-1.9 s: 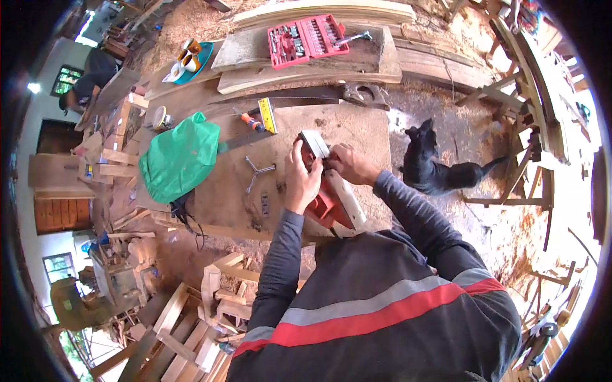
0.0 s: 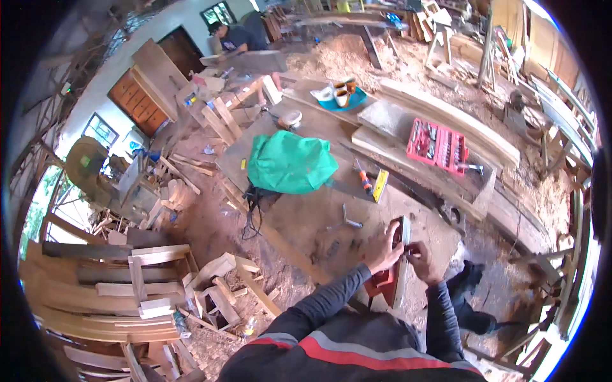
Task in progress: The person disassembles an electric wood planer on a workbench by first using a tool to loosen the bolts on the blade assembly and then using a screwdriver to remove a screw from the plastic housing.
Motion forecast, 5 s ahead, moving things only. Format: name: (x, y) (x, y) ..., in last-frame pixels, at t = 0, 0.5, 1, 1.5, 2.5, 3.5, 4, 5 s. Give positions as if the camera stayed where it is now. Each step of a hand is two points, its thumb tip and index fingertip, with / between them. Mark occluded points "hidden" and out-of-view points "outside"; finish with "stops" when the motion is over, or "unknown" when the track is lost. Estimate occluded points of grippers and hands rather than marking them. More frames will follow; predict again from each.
left hand: (402, 244)/(396, 221) (397, 237)/(391, 216) (399, 241)/(392, 218) (399, 240)/(393, 217) (397, 239)/(392, 218) (396, 238)/(391, 217) (391, 244)/(397, 239) (397, 232)/(395, 225)
right hand: (406, 252)/(408, 246) (402, 245)/(405, 242) (404, 248)/(408, 245) (404, 246)/(407, 243) (403, 248)/(405, 244) (405, 245)/(410, 241) (415, 246)/(420, 241) (397, 245)/(397, 248)

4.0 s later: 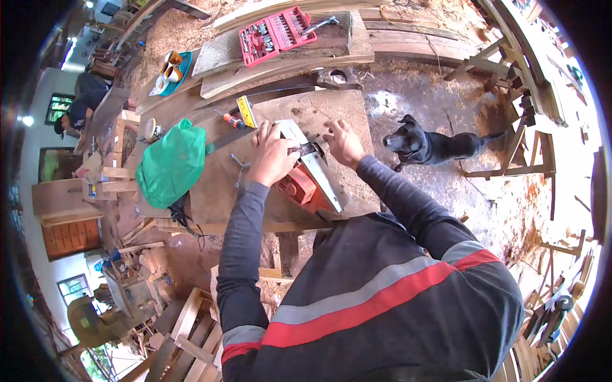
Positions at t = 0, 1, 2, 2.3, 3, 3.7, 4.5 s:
red electric wood planer: (306, 172) (309, 173) (304, 171) (306, 172) (305, 173) (300, 160) (300, 160)
black three-hole blade clamp plate: (307, 149) (305, 147) (307, 120) stops
steel planer blade with holder: (254, 198) (254, 198) (254, 198) (254, 198) (254, 198) (250, 206) (318, 159)
steel planer blade with holder: hidden hidden (301, 149) (303, 152) (312, 150) (323, 142) (325, 149)
left hand: (295, 156)/(297, 148) (286, 143)/(279, 139) (282, 152)/(271, 139) (263, 155)/(253, 147) (254, 202)/(247, 202) (255, 203)/(252, 203) (316, 155)/(322, 148)
right hand: (327, 137)/(327, 128) (299, 153)/(307, 154) (309, 148)/(313, 145) (306, 154)/(317, 150) (316, 148)/(321, 152) (330, 143)/(330, 148) (334, 161)/(334, 145)

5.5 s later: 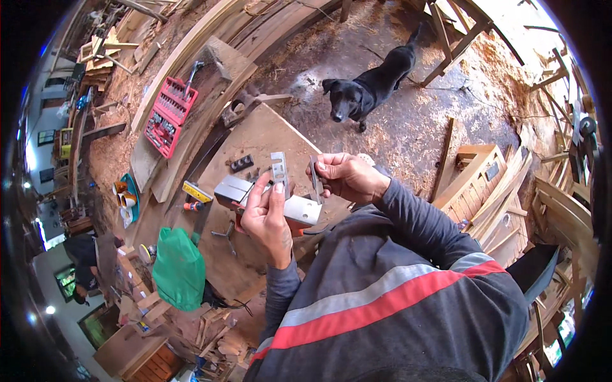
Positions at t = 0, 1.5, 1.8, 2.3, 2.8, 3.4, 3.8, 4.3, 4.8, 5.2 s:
steel planer blade with holder: (279, 173) (264, 180) (261, 196) (241, 208) (242, 228) (240, 219) (243, 226) (242, 227) (245, 219) (244, 232)
steel planer blade with holder: (315, 179) (298, 205) (296, 217) (267, 227) (241, 243) (255, 243) (268, 248) (266, 246) (278, 244) (285, 225)
left hand: (278, 186)/(269, 174) (266, 209)/(261, 194) (261, 223)/(261, 208) (247, 230)/(234, 217) (244, 236)/(227, 222) (245, 242)/(232, 230) (251, 248)/(242, 238) (250, 247)/(237, 233) (259, 243)/(244, 228) (243, 248)/(231, 233)
right hand: (320, 162)/(312, 169) (293, 183)/(281, 194) (288, 203)/(276, 212) (259, 212)/(251, 222) (238, 228)/(239, 234) (249, 229)/(245, 235) (258, 233)/(256, 243) (253, 232)/(256, 245) (267, 226)/(264, 240) (289, 219)/(286, 218)

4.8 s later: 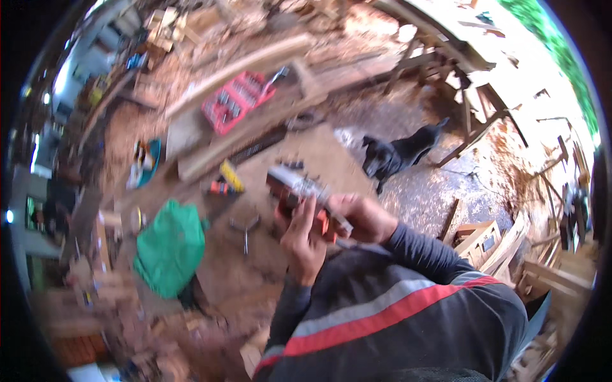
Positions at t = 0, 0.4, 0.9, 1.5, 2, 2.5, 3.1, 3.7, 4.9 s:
steel planer blade with holder: (311, 189) (289, 214) (323, 226) (319, 239) (327, 227) (331, 231) (331, 232) (326, 231) (317, 231)
steel planer blade with holder: (338, 219) (339, 212) (338, 210) (347, 221) (351, 243) (361, 252) (364, 251) (361, 245) (351, 245)
left hand: (313, 219)/(307, 197) (284, 227)/(271, 214) (312, 236)/(313, 221) (312, 235)/(314, 230) (337, 228)/(330, 216) (344, 237)/(336, 228) (345, 239)/(337, 231) (339, 235)/(331, 227) (331, 234)/(321, 224)
right hand: (334, 198)/(324, 212) (346, 206)/(341, 206) (342, 209)/(338, 208) (355, 216)/(351, 215) (354, 231)/(346, 232) (357, 239)/(350, 246) (358, 241)/(350, 249) (356, 238)/(346, 241) (352, 235)/(344, 233)

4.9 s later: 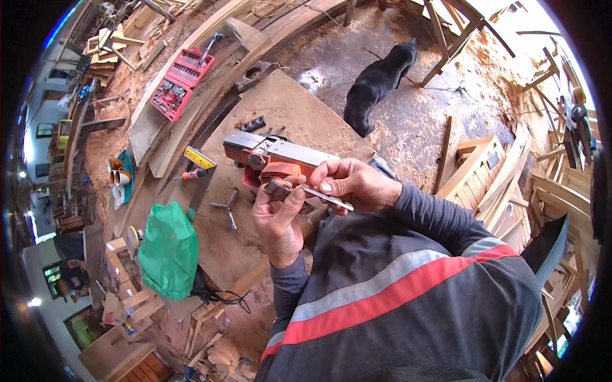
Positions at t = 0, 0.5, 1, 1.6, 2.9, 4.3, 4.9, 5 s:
steel planer blade with holder: (283, 192) (280, 193) (285, 192) (290, 188) (280, 173) (299, 173) (318, 170) (318, 169)
steel planer blade with holder: (327, 198) (321, 195) (319, 194) (314, 184) (305, 151) (330, 148) (334, 164) (335, 163)
left hand: (300, 192)/(286, 183) (291, 189)/(282, 180) (300, 188)/(289, 180) (303, 184)/(291, 176) (286, 172)/(278, 161) (278, 167)/(280, 160) (306, 166)/(305, 157) (307, 165)/(306, 155)
right hand: (325, 186)/(316, 186) (324, 181)/(318, 175) (321, 180)/(318, 177) (324, 175)/(324, 168) (316, 150)/(307, 140) (336, 149)/(327, 145) (342, 176)/(334, 177) (341, 176)/(335, 178)

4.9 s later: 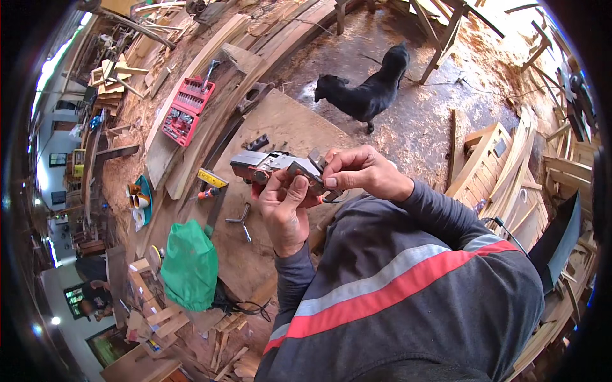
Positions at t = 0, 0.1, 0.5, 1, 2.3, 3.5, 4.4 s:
steel planer blade with holder: (310, 179) (310, 178) (309, 179) (306, 181) (289, 173) (291, 166) (294, 177)
steel planer blade with holder: (323, 172) (324, 171) (321, 173) (322, 166) (315, 156) (299, 155) (311, 154)
left hand: (298, 176)/(298, 168) (299, 175)/(299, 166) (296, 177)/(298, 169) (289, 175)/(292, 170) (280, 172)/(271, 159) (290, 178)/(279, 161) (291, 184)/(286, 171)
right hand: (331, 181)/(325, 184) (330, 181)/(326, 184) (328, 183)/(323, 187) (330, 169)/(317, 170) (318, 151)/(315, 140) (305, 174)/(299, 166) (316, 153)/(309, 155)

